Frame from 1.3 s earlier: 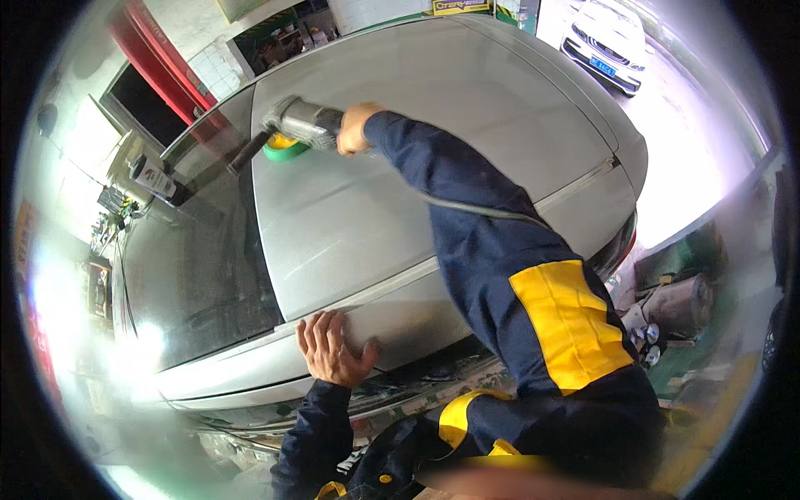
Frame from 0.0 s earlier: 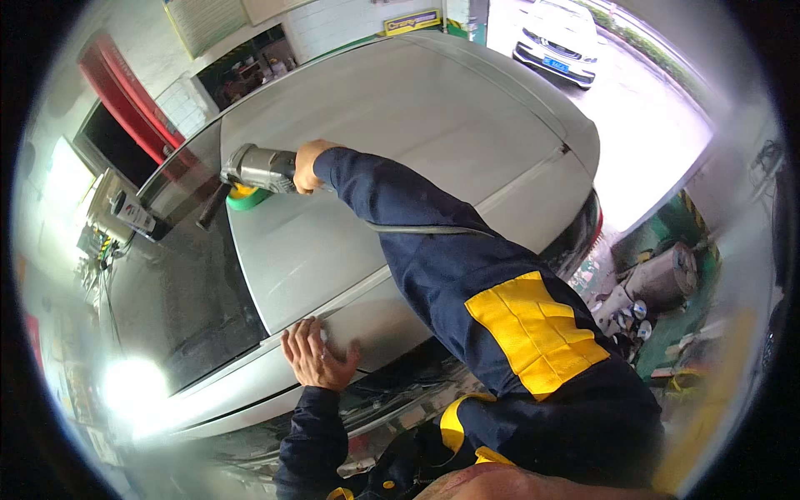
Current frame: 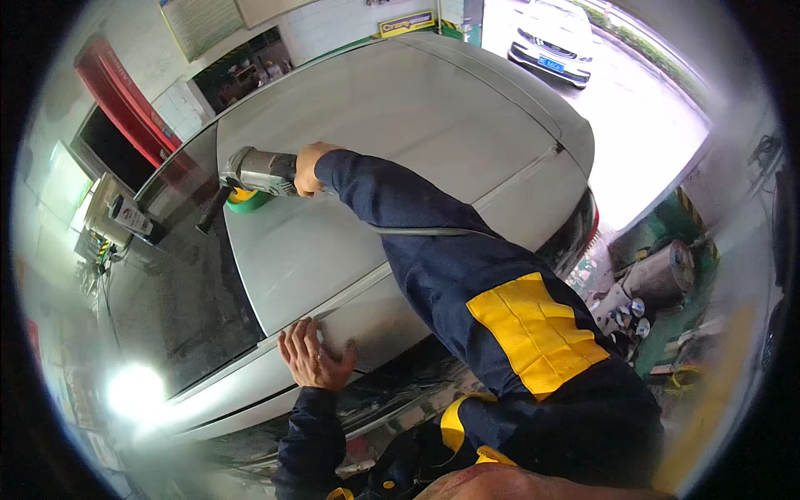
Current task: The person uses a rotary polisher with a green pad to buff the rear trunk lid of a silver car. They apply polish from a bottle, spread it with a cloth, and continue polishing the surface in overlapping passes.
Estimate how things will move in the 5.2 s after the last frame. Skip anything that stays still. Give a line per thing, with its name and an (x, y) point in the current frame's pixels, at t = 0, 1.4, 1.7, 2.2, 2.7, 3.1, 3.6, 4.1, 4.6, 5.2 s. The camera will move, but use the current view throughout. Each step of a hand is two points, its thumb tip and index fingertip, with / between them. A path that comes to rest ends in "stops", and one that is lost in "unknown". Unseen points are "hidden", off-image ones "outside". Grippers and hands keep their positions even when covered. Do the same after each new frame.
rotary polisher with green pad: (261, 172) (388, 207) (489, 155) (560, 251) (334, 421) outside outside outside outside outside
left hand: (346, 345)/(314, 322) (344, 339)/(315, 313) (349, 334)/(318, 311) (334, 337)/(311, 319) outside/(249, 499) outside outside outside outside outside
right hand: (313, 190)/(318, 179) (470, 245)/(482, 233) (528, 212)/(538, 213) (567, 353)/(567, 330) (418, 490)/(418, 469) outside/(386, 486) (401, 477)/(400, 474) (398, 472)/(396, 470) (392, 478)/(392, 471) (427, 436)/(429, 432)

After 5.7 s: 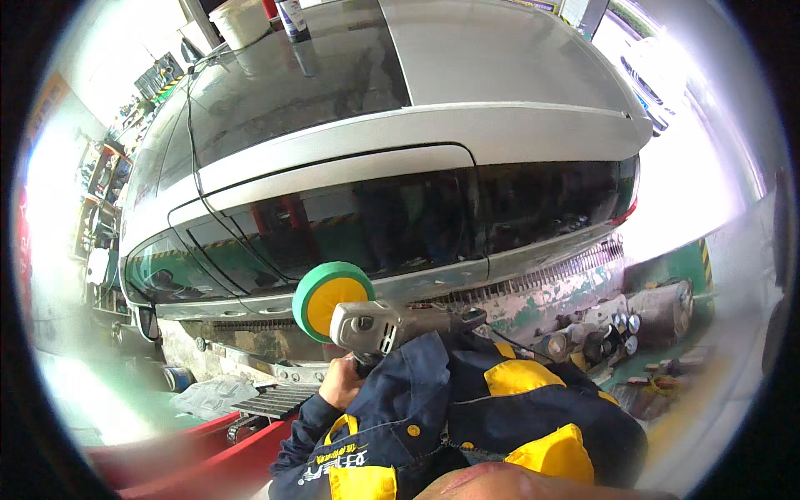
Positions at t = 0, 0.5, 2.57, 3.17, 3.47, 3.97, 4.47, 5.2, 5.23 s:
rotary polisher with green pad: (385, 329) (399, 332) (355, 3) (348, 21) (351, 26) (347, 27) (336, 27) stops
left hand: (380, 377)/(377, 358) (373, 377)/(376, 358) (277, 139)/(258, 128) (282, 139)/(263, 130) stops
right hand: (517, 366)/(518, 362) (461, 293)/(450, 290) (363, 15)/(383, 5) (360, 36)/(382, 20) (365, 39)/(385, 22) (353, 32)/(383, 21) outside outside outside

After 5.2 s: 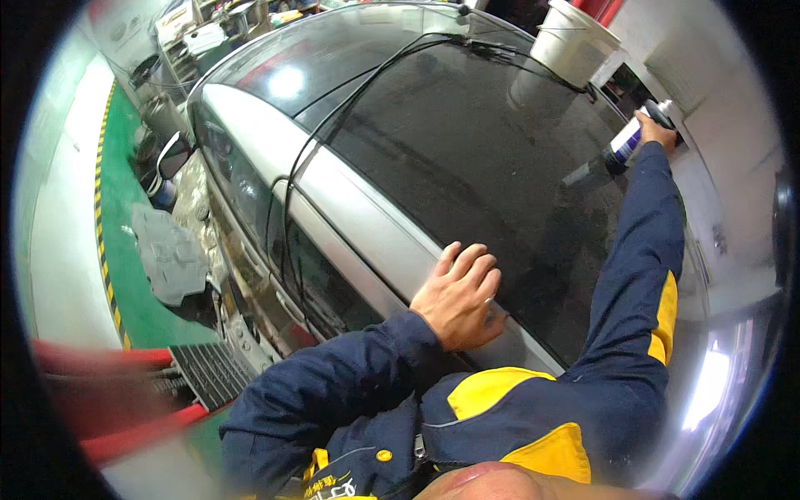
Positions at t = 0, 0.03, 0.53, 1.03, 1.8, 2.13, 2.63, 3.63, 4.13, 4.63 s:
white and purple polish bottle: (636, 135) (636, 132) (656, 134) (589, 477) outside outside outside outside outside outside
left hand: (498, 314)/(495, 271) (499, 313)/(494, 271) (494, 299)/(491, 264) (482, 275)/(478, 251) (483, 262)/(475, 220) (480, 262)/(471, 226) (455, 246)/(451, 213) (515, 323)/(508, 297) (514, 311)/(504, 284) outside
right hand: (638, 114)/(661, 135) (639, 112)/(661, 133) (733, 164)/(717, 127) unknown

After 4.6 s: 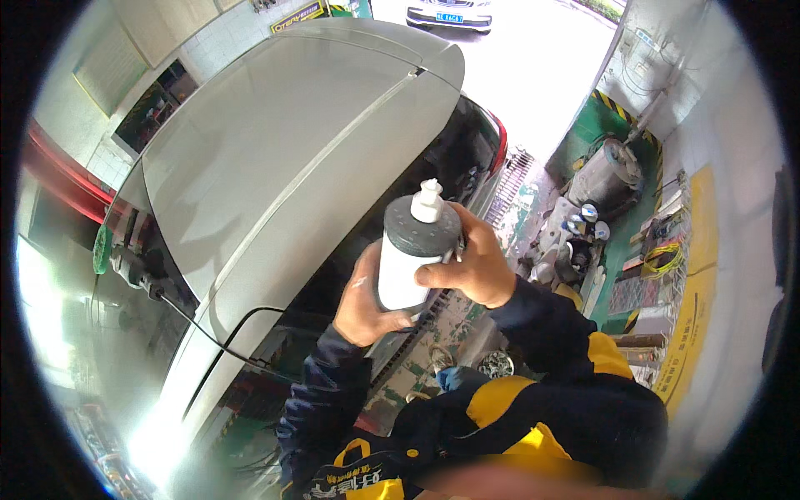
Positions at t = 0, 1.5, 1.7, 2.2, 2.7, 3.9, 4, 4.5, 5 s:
white and purple polish bottle: (415, 254) (340, 142) (340, 142) (341, 144) (340, 143) (340, 143) (340, 143) (343, 140) (427, 274)
small beige piece of masking tape: hidden hidden hidden hidden hidden (424, 76) (424, 76) (452, 170) (504, 311)
left hand: (407, 323)/(376, 243) (336, 146)/(354, 145) (336, 146)/(353, 146) (338, 148)/(354, 148) (337, 146)/(355, 148) (338, 146)/(353, 148) (338, 147)/(354, 148) (337, 149)/(357, 139) (405, 303)/(444, 255)
right hand: (420, 276)/(419, 217) (412, 73)/(430, 72) (408, 79)/(426, 76) (419, 73)/(425, 78) (421, 73)/(428, 77) (418, 76)/(424, 74) (418, 75)/(423, 74) (453, 157)/(451, 152) (507, 294)/(497, 272)

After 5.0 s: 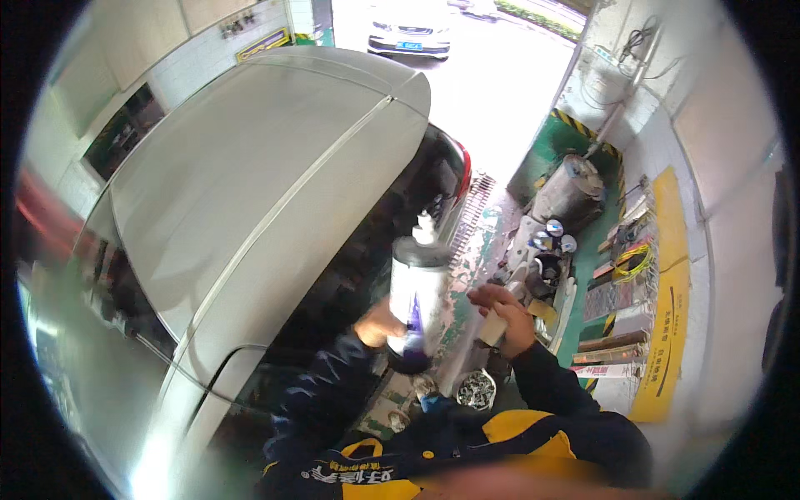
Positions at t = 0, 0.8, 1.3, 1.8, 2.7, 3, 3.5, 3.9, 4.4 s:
white and purple polish bottle: (418, 300) (394, 419) hidden hidden (537, 375) hidden hidden hidden (521, 284)
small beige piece of masking tape: (492, 329) (411, 419) (361, 461) (339, 467) hidden hidden hidden hidden hidden
left hand: (401, 331)/(431, 280) (352, 414)/(388, 396) (362, 463)/(353, 442) (342, 468)/(331, 450) (367, 460)/(367, 455) (369, 467)/(369, 464) (367, 467)/(364, 464) (366, 469)/(365, 469) (347, 439)/(336, 430)
right hand: (494, 312)/(481, 292) (395, 437)/(378, 442) (507, 426)/(547, 366) (675, 447)/(737, 382) (538, 370)/(541, 339) (588, 303)/(590, 274) (561, 286)/(565, 256) (546, 281)/(552, 248) (525, 294)/(527, 261)

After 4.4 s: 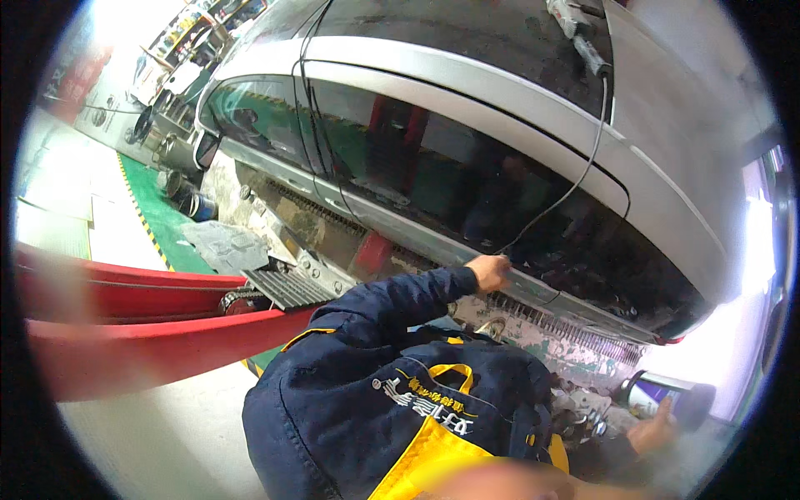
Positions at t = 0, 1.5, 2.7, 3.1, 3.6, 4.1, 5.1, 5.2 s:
white and purple polish bottle: (666, 399) (721, 208) (695, 150) (701, 159) (708, 180) (728, 211) (740, 263) (739, 263)
left hand: (507, 289)/(508, 275) (716, 212)/(721, 199) (680, 171)/(681, 156) (686, 179)/(687, 163) (698, 196)/(697, 179) (719, 225)/(719, 208) (735, 258)/(738, 247) (735, 257)/(737, 245)
right hand: (666, 403)/(677, 398) (725, 212)/(733, 194) (691, 178)/(701, 155) (695, 183)/(704, 165) (702, 193)/(713, 178) (722, 221)/(733, 211) (744, 269)/(749, 263) (744, 270)/(748, 263)

